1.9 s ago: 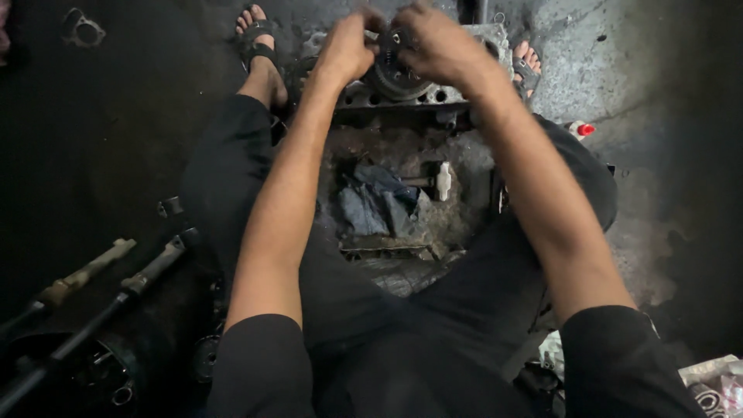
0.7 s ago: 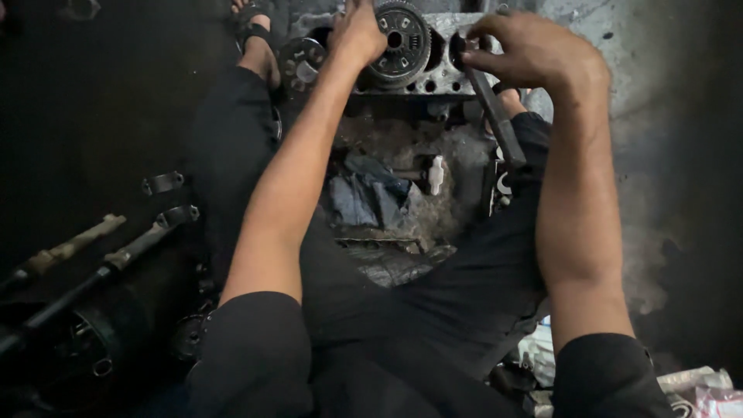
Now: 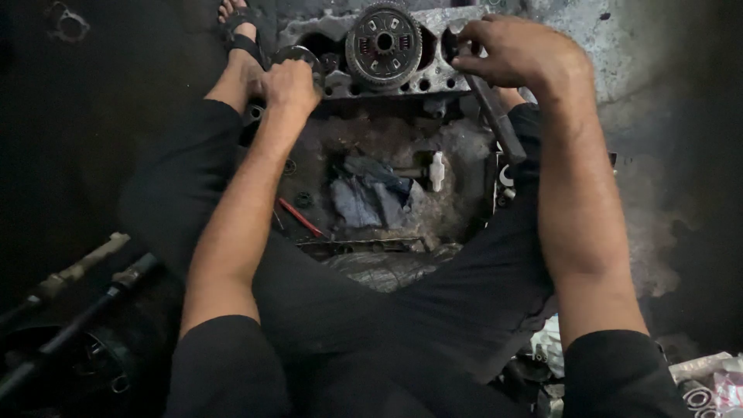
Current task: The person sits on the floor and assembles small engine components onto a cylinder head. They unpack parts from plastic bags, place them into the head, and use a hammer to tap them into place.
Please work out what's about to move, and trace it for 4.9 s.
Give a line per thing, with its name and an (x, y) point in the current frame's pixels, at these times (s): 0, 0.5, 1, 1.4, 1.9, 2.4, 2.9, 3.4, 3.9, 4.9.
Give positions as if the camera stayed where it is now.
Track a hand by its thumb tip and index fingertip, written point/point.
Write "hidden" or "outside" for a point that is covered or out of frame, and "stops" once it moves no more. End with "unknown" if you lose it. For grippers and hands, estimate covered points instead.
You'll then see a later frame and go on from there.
slotted round metal cover plate: (298, 65) (298, 65) (298, 65) (298, 65) (298, 65) (298, 65) (298, 65) (300, 69) (302, 72) (334, 62)
thin metal ring: (297, 56) (295, 57) (298, 59) (296, 59) (349, 48) (377, 59) hidden hidden hidden hidden
left hand: (311, 85)/(305, 78) (316, 92)/(307, 80) (313, 103)/(306, 88) (310, 91)/(301, 80) (326, 40)/(322, 39) (359, 53)/(347, 55) (376, 70)/(363, 17) (372, 79)/(351, 7) (314, 119)/(304, 37) (294, 83)/(349, 37)
right hand: (459, 63)/(466, 40) (456, 67)/(462, 45) (454, 68)/(461, 46) (453, 69)/(458, 47) (452, 69)/(457, 49) (454, 72)/(459, 51) (454, 70)/(459, 47) (452, 71)/(459, 48) (451, 71)/(455, 51) (398, 56)/(383, 25)

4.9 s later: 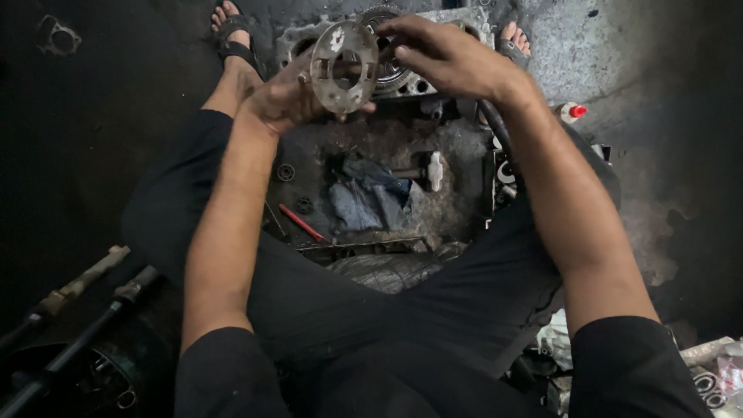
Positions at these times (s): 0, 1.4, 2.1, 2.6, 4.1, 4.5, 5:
slotted round metal cover plate: (345, 67) (383, 47) stops
left hand: (301, 88)/(352, 42) (363, 67)/(349, 28) (386, 80)/(379, 8) (385, 82)/outside (357, 86)/(352, 11) (360, 76)/(355, 10) (367, 77)/(358, 10)
right hand: (400, 58)/(384, 28) (431, 62)/(433, 39) (440, 81)/(442, 56) (439, 82)/(442, 56) (408, 77)/(401, 16) (404, 72)/(403, 20) (403, 62)/(405, 18)

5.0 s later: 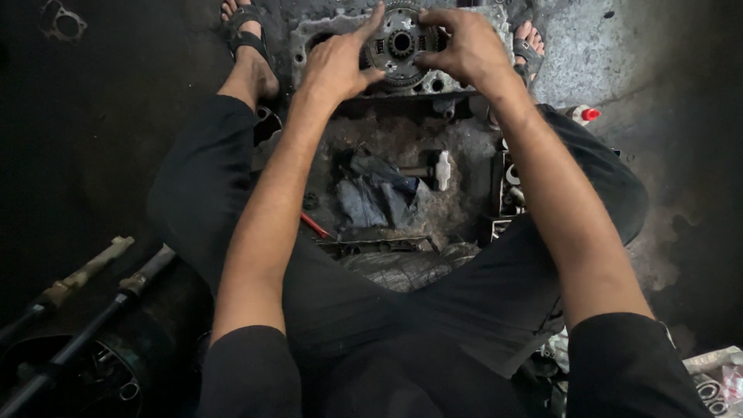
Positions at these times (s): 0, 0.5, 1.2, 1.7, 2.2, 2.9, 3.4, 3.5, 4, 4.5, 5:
small red and clear plastic bag: (733, 384) hidden hidden outside outside (448, 94) (440, 72) (451, 70) (471, 47) (489, 104) (429, 77)
left hand: (382, 76)/(377, 7) (395, 80)/(387, 9) (396, 80)/(386, 3) (298, 33)/outside unknown
right hand: (421, 62)/(425, 17) (418, 61)/(425, 17) (425, 64)/(431, 6) outside outside (507, 124)/(496, 104) (465, 72)/(478, 47) (467, 69)/(483, 56) (481, 80)/(488, 66) (531, 75)/(491, 64) (504, 81)/(477, 73)

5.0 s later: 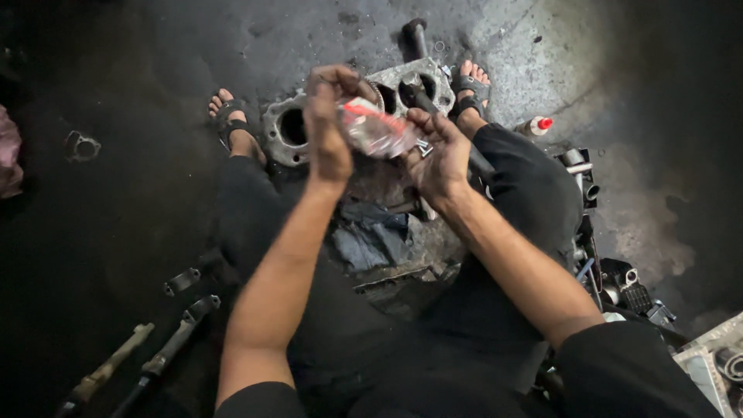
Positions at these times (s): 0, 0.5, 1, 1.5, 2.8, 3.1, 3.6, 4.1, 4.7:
small red and clear plastic bag: (376, 128) (339, 226) stops
bunch of small metal rivets: (423, 146) (417, 152) (412, 157) (415, 152) (419, 152) (417, 154) (415, 155) (414, 156) (427, 151)
left hand: (332, 93)/(363, 86) (407, 168)/(407, 145) (396, 160)/(391, 151) (333, 75)/(328, 55) (325, 104)/(333, 89) (332, 120)/(338, 94) (399, 175)/(401, 161) (363, 124)/(360, 111) (359, 124)/(360, 121)
right hand: (437, 118)/(413, 116) (429, 118)/(404, 124) (418, 131)/(402, 136) (417, 128)/(404, 134) (415, 138)/(410, 138) (413, 137)/(408, 138) (409, 141)/(394, 144) (415, 137)/(403, 138) (429, 132)/(417, 135)

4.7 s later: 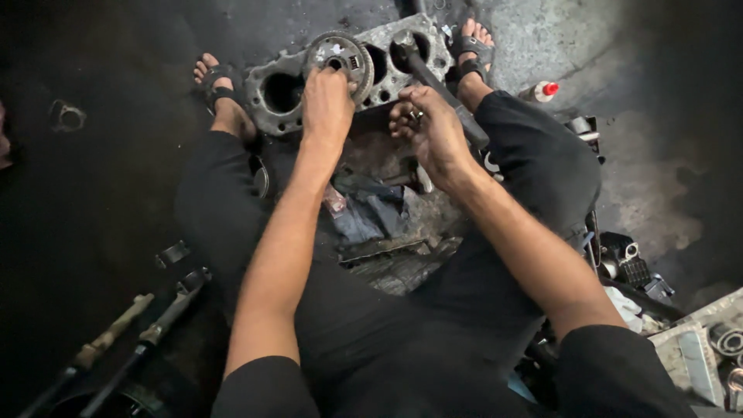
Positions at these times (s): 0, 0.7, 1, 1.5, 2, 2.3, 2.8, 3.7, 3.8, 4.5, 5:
bunch of small metal rivets: (414, 115) (420, 113) (420, 114) (416, 119) (420, 118) (418, 118) (414, 118) hidden hidden (375, 131) hidden
small metal rivet: hidden hidden hidden hidden hidden hidden hidden hidden hidden (306, 87) (324, 87)
left hand: (346, 86)/(346, 82) (341, 80)/(346, 79) (346, 85)/(347, 84) (351, 77)/(348, 72) (351, 75)/(349, 71) (347, 79)/(345, 77) (353, 79)/(336, 69) (371, 162)/(378, 144) (372, 165)/(376, 143) (299, 86)/(302, 82) (324, 89)/(315, 72)
right hand: (417, 94)/(404, 97) (422, 93)/(408, 98) (422, 92)/(409, 96) (421, 91)/(406, 97) (424, 91)/(406, 97) (425, 91)/(405, 98) (421, 93)/(404, 99) (384, 122)/(367, 134) (382, 122)/(366, 133) (372, 131)/(370, 123) (372, 129)/(365, 133)

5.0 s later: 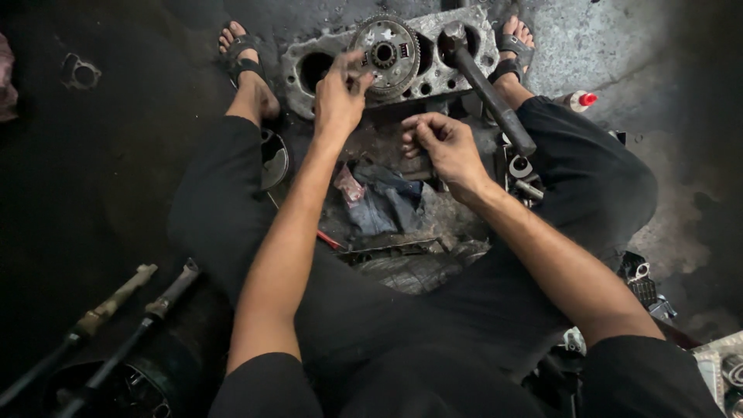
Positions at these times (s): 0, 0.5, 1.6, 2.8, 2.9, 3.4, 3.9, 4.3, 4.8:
left hand: (368, 75)/(362, 56) (374, 74)/(371, 72) (385, 65)/(353, 55) (333, 44)/(313, 21) (325, 44)/(305, 21) (317, 53)/(302, 33) (333, 67)/(326, 56) (339, 73)/(330, 64) (343, 79)/(332, 68)
right hand: (417, 123)/(408, 127) (423, 120)/(423, 120) (427, 100)/(434, 93) (400, 53)/(371, 36) (403, 49)/(377, 33) (398, 39)/(394, 28) (402, 40)/(398, 27) (404, 35)/(405, 24) (397, 27)/(397, 20)

